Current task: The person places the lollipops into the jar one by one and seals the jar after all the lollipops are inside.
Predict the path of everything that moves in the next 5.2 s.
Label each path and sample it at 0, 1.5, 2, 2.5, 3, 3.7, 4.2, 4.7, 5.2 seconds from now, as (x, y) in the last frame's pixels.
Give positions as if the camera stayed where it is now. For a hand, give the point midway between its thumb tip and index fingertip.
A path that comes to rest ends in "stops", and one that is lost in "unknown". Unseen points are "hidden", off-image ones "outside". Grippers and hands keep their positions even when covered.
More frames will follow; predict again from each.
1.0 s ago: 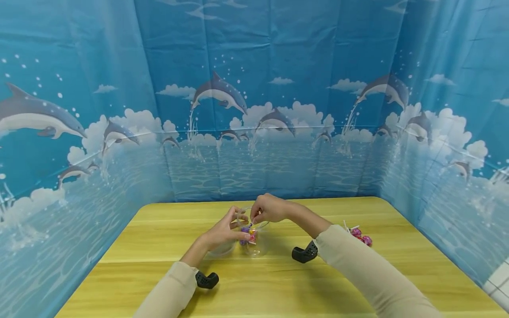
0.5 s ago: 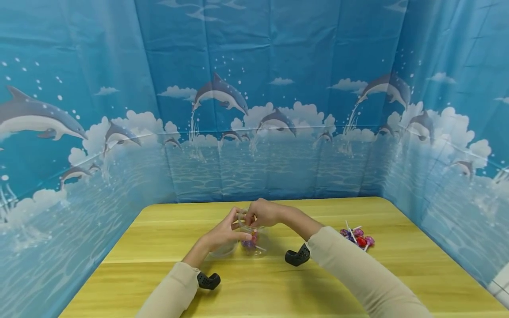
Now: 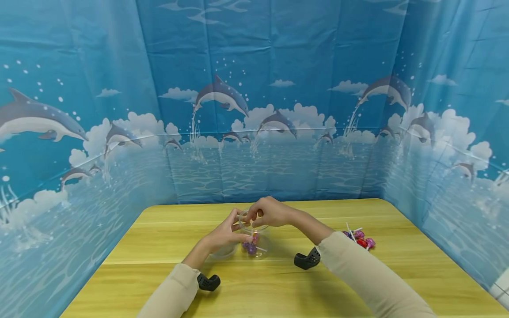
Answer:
pink lollipop: (370, 243) (370, 243) (370, 243) (370, 243) (370, 244) (371, 245) (364, 229) (331, 213) (298, 206)
right hand: (257, 224) (299, 215) (323, 215) (348, 225) (372, 247) (372, 237) (372, 219) (340, 204) (308, 197)

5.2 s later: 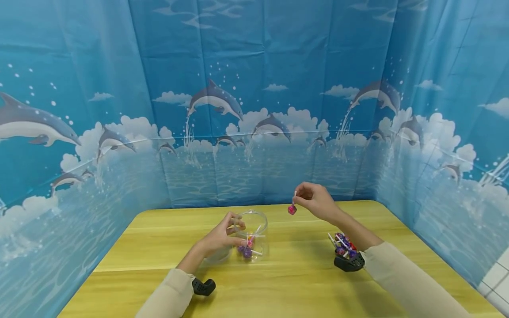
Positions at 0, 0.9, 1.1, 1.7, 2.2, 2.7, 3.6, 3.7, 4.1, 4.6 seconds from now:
pink lollipop: (292, 208) (251, 222) (251, 229) (245, 237) stops
right hand: (301, 199) (256, 212) (255, 218) (252, 220) (261, 215) (280, 213) (311, 216) (314, 217) (326, 218) (346, 218)

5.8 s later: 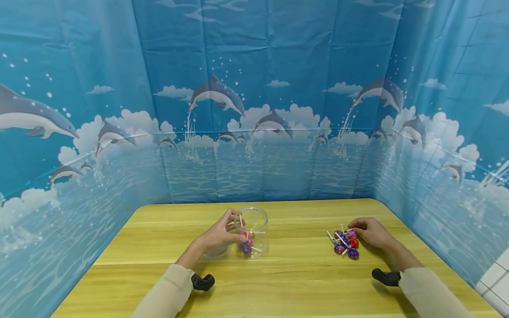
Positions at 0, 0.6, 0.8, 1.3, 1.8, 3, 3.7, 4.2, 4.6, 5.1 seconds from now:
purple and pink lollipop: (339, 234) (338, 230) (338, 228) (335, 216) (315, 208) (258, 216) (254, 238) (257, 243) stops
right hand: (358, 229) (359, 226) (360, 222) (356, 210) (337, 200) (275, 203) (260, 224) (259, 223) (261, 218) (270, 212)

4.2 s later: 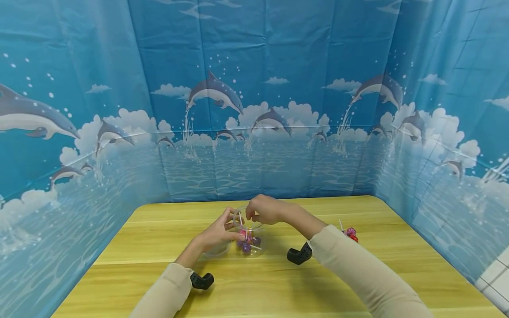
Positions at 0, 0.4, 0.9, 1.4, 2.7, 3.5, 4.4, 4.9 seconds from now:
dark purple lollipop: (344, 238) (344, 238) (344, 238) (344, 238) (344, 238) (344, 237) (339, 230) (328, 224)
right hand: (258, 221) (259, 216) (268, 210) (280, 209) (320, 212) (347, 225) (348, 218) (340, 212)

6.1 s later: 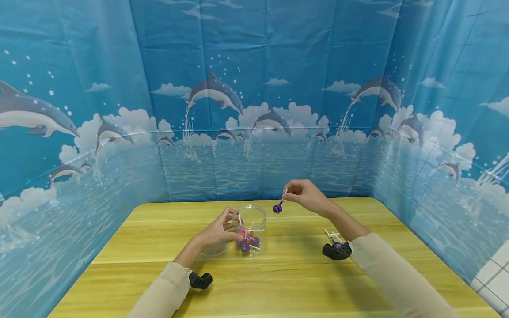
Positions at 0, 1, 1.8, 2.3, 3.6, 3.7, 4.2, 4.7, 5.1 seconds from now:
dark purple lollipop: (278, 208) (254, 220) (256, 233) stops
purple lollipop: (351, 251) (351, 251) (351, 251) (351, 251) (351, 251) (351, 251) (351, 249) (347, 238) (328, 228)
right hand: (291, 196) (259, 212) (263, 208) (274, 208) (331, 224) (335, 227) (343, 239) (343, 226) (332, 214)

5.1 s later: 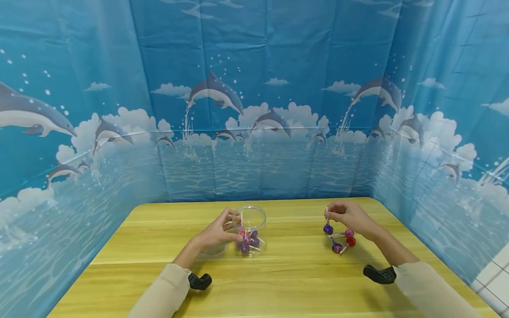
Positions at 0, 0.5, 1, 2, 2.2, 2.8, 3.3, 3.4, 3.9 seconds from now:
purple lollipop: (328, 229) (302, 219) (273, 206) (239, 228) (243, 235) (246, 238) stops
right hand: (332, 214) (308, 206) (279, 193) (243, 216) (242, 216) (251, 212) (260, 211) (263, 211) (284, 212)

